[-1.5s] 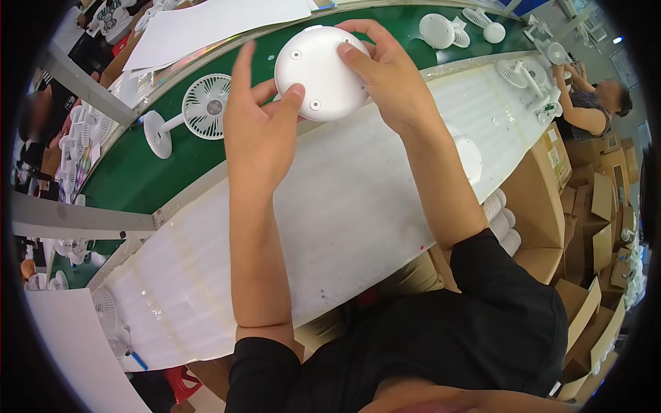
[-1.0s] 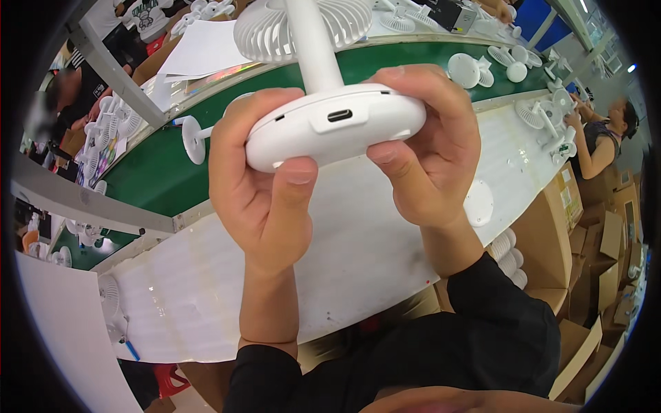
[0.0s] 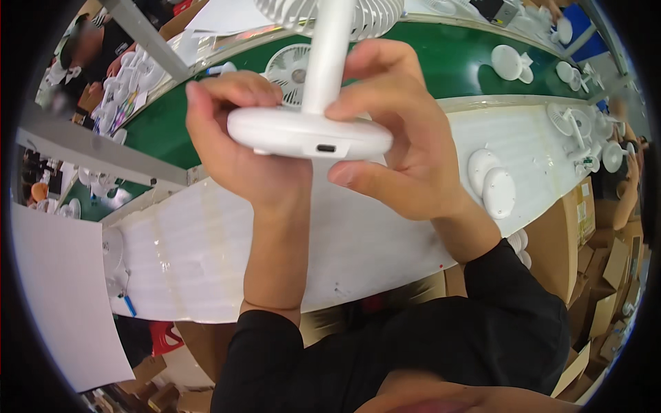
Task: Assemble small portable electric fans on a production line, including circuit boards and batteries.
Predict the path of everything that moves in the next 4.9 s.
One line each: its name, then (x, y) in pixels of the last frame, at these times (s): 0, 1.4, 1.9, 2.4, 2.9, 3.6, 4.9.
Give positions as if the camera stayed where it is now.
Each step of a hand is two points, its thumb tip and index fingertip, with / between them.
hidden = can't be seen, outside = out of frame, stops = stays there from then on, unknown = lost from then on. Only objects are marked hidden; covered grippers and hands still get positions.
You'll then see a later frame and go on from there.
white desk fan: (325, 83) (377, 101) (379, 82) (383, 92) (390, 106) (415, 117) (410, 48)
left hand: (181, 99)/(238, 99) (168, 129)/(286, 115) (218, 99)/(303, 113) (261, 114)/(324, 131) (202, 106)/(308, 115) (223, 151)/(337, 126) (136, 118)/(141, 98)
right hand: (331, 177)/(324, 114) (307, 169)/(278, 91) (318, 183)/(281, 86) (324, 185)/(284, 98) (324, 196)/(288, 87) (342, 245)/(305, 58) (415, 73)/(421, 43)

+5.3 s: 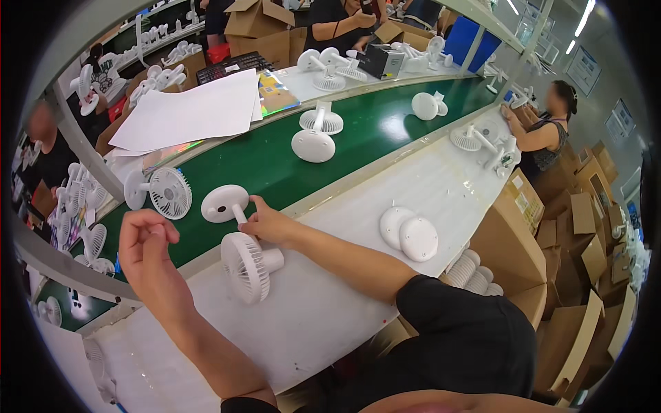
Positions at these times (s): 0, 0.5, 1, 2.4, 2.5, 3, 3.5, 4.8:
white desk fan: (244, 246) (242, 247) (235, 251) (261, 240) (261, 239) (261, 253) stops
left hand: (159, 229)/(160, 220) (165, 230)/(168, 216) (197, 224)/(201, 209) (211, 222)/(217, 215) (211, 222)/(216, 215) (212, 224)/(218, 217) (213, 227)/(218, 219) (129, 225)/(125, 215)
right hand: (242, 228)/(251, 202) (238, 219)/(245, 179) (255, 209)/(263, 189) (243, 217)/(240, 204) (243, 220)/(238, 209) (239, 224)/(231, 208) (239, 223)/(232, 209) (235, 229)/(228, 208)

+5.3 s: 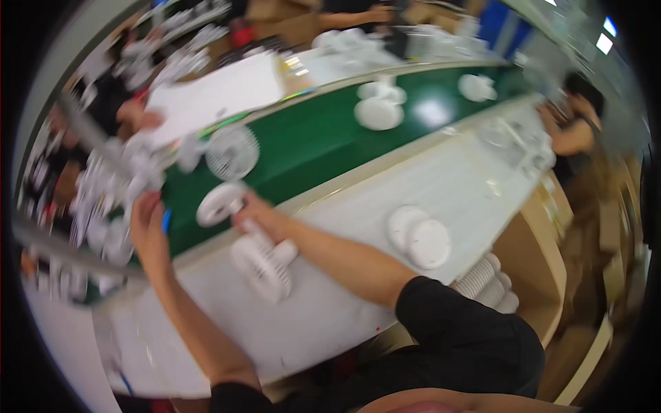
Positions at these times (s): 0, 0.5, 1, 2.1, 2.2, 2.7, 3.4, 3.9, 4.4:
white desk fan: (253, 246) (255, 244) (255, 245) (268, 215) (275, 222) (270, 247) (143, 371) (129, 370) (129, 370)
white desk fan: hidden (142, 170) (140, 155) outside (136, 399) (122, 396) stops
left hand: (156, 207)/(151, 191) (140, 179)/(131, 175) (157, 152)/(139, 154) (133, 383)/(128, 384) (130, 371)/(126, 376) (159, 365)/(145, 370) (157, 375)/(146, 376) (196, 360)/(177, 364) (163, 354)/(156, 346)
right hand: (240, 217)/(233, 199) (241, 211)/(234, 196) (242, 213)/(233, 198) (263, 197)/(261, 183) (276, 204)/(277, 188) (282, 230)/(286, 210) (221, 349)/(207, 340) (227, 354)/(223, 353) (228, 353)/(223, 354)

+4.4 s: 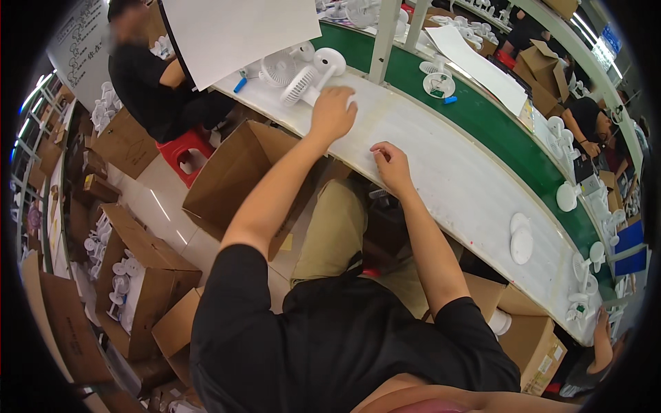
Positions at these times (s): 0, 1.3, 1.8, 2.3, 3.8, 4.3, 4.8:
white desk fan with circuit board: (438, 81) (438, 81) (455, 94) (484, 107) (489, 110) (492, 114) (484, 95)
blue cylindrical battery: (450, 100) (450, 100) (450, 100) (469, 134) (478, 133) (487, 140) (489, 118)
left hand: (344, 103)/(344, 96) (395, 119)/(402, 123) (438, 90)/(445, 88) (477, 87)/(479, 85) (485, 97)/(488, 95) (486, 101)/(492, 101) (472, 83)/(476, 83)
right hand: (378, 155)/(372, 153) (426, 126)/(420, 122) (496, 118)/(496, 112) (493, 103)/(492, 92) (494, 103)/(494, 101) (496, 103)/(495, 101) (495, 109)/(487, 119)

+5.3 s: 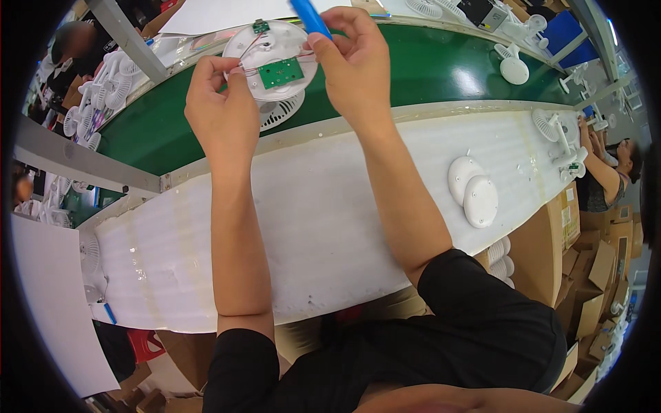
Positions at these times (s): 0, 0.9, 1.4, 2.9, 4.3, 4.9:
white desk fan with circuit board: (268, 68) (295, 74) (316, 78) (283, 72) (274, 77) (276, 77)
blue cylindrical battery: (310, 18) (287, 61) (303, 64) (267, 59) (268, 63) (273, 64)
left hand: (235, 76)/(241, 67) (253, 67)/(256, 63) (273, 66)/(264, 71) (231, 73)/(229, 80) (236, 68)/(239, 71) (240, 68)/(241, 73)
right hand: (312, 34)/(320, 20) (310, 52)/(308, 52) (326, 72)/(311, 64) (305, 51)/(299, 62) (305, 64)/(294, 74) (315, 63)/(308, 78)

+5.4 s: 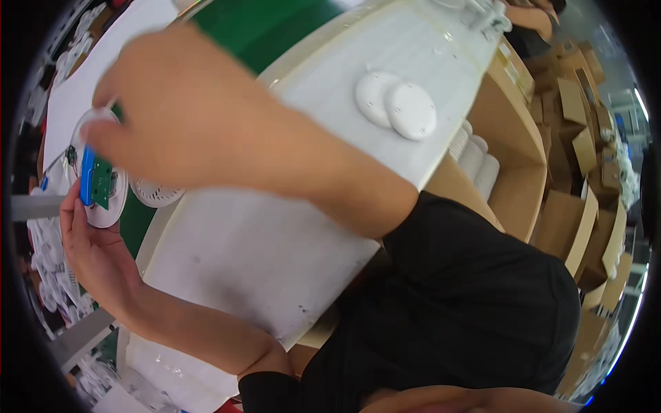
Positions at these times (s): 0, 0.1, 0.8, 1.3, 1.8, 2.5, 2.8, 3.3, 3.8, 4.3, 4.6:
white desk fan with circuit board: (119, 178) (134, 161) (140, 144) (137, 132) (130, 142) (107, 116) (54, 133) (73, 123) (71, 155) (102, 266) (108, 287)
blue cylindrical battery: (87, 176) (92, 166) (105, 138) (130, 126) hidden hidden hidden hidden hidden hidden hidden
round white base cover: (411, 110) (411, 110) (390, 122) (283, 105) (144, 124) (116, 126) (82, 168) (107, 167) (117, 221) (113, 312) (116, 337)
left hand: (80, 202)/(82, 177) (80, 202)/(81, 177) (89, 179)/(78, 154) (106, 173)/(96, 146) (120, 170)/(110, 144) (110, 165)/(87, 131) (93, 203)/(48, 160) (131, 210)/(71, 159) (124, 238)/(73, 180) unknown
right hand: (95, 123)/(130, 107) (194, 20)/(211, 25) (400, 140)/(398, 96) (299, 93)/(296, 43) (140, 97)/(138, 66) (128, 112)/(117, 58) (118, 164)/(63, 71) (122, 203)/(67, 94) (145, 239)/(70, 183) (155, 318)/(85, 275) (138, 325)/(87, 262)

